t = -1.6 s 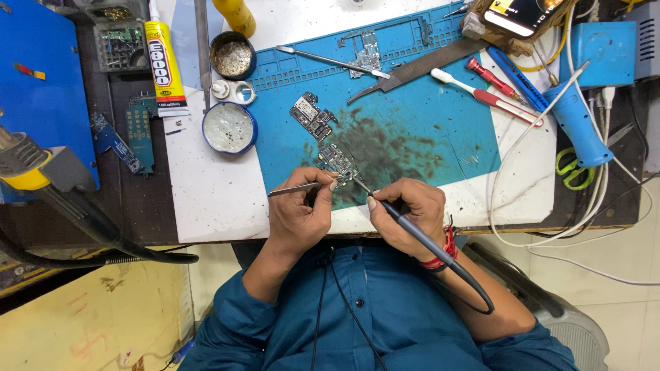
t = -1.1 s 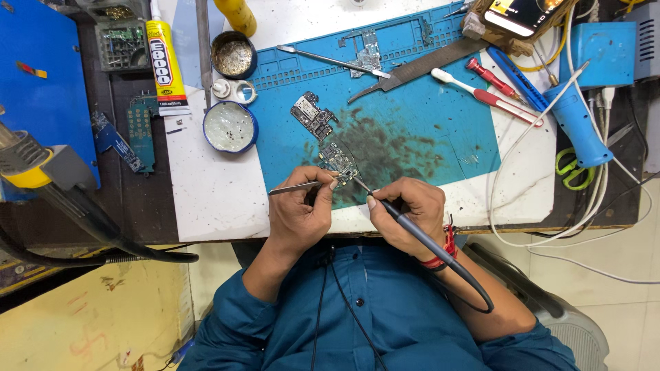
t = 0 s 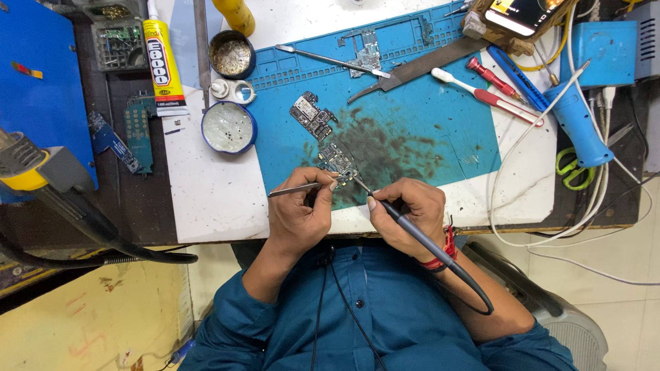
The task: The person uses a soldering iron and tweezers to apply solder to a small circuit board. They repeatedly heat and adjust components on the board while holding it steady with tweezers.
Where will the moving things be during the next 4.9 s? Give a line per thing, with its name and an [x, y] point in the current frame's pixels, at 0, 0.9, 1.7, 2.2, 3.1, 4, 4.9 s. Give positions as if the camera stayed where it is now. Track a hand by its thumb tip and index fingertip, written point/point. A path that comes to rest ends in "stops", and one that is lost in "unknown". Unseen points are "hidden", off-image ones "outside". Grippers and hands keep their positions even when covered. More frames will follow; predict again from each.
grey soldering iron: [417, 233] [418, 234] [414, 228] [410, 229] [409, 230] [372, 202] [372, 202]
metal tweezers: [302, 188] [303, 188] [295, 187] [294, 189] [294, 194] [286, 189] [275, 213]
left hand: [332, 181]/[329, 180] [334, 181]/[329, 181] [329, 179]/[322, 175] [327, 180]/[318, 174] [318, 179]/[315, 164] [310, 180]/[306, 167] [299, 197]/[290, 182]
right hand: [372, 199]/[380, 198] [375, 198]/[382, 196] [374, 194]/[381, 188] [370, 197]/[378, 187] [370, 198]/[374, 182] [345, 186]/[355, 148] [351, 190]/[354, 151]

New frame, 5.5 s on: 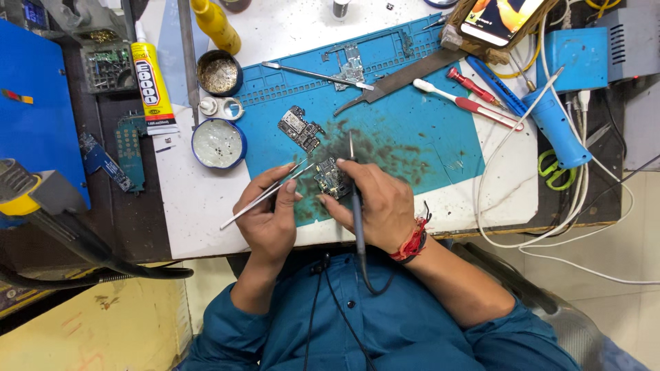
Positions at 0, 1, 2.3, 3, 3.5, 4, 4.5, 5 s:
grey soldering iron: [357, 208] [352, 210] [404, 231] [404, 229] [419, 279] [417, 276] [414, 272] [400, 252]
metal tweezers: [265, 196] [265, 202] [293, 200] [295, 196] [326, 237] [328, 233] [327, 227] [296, 212]
small green circuit board: [330, 177] [317, 183] [322, 166] [325, 162] [352, 214] [352, 215] [351, 210] [325, 189]
left hand: [293, 184]/[287, 170] [294, 185]/[289, 173] [321, 190]/[320, 183] [322, 186]/[321, 179] [348, 233]/[347, 227] [350, 231]/[348, 227] [347, 225]/[346, 221] [322, 207]/[321, 202]
right hand: [329, 198]/[341, 159] [329, 202]/[330, 161] [361, 202]/[368, 197] [362, 201]/[369, 197] [382, 252]/[388, 247] [383, 251]/[388, 245] [379, 245]/[385, 239] [359, 224]/[364, 220]

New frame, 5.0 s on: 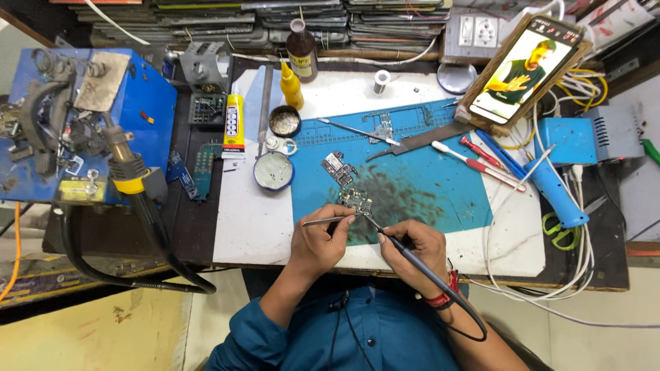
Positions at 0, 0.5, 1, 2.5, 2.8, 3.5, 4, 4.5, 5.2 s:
grey soldering iron: [420, 264] [418, 253] [420, 247] [416, 245] [425, 241] [427, 248] [417, 244] stops
metal tweezers: [327, 220] [323, 208] [321, 204] stops
small green circuit board: [355, 201] [351, 187] [350, 181] stops
left hand: [351, 217]/[350, 212] [347, 204]/[346, 200] [346, 199]/[345, 195] stops
right hand: [383, 236]/[388, 232] [381, 222]/[387, 219] [383, 218]/[387, 215] [381, 217]/[386, 212] [387, 214]/[392, 209] [389, 216]/[395, 211] [380, 216]/[387, 212] stops

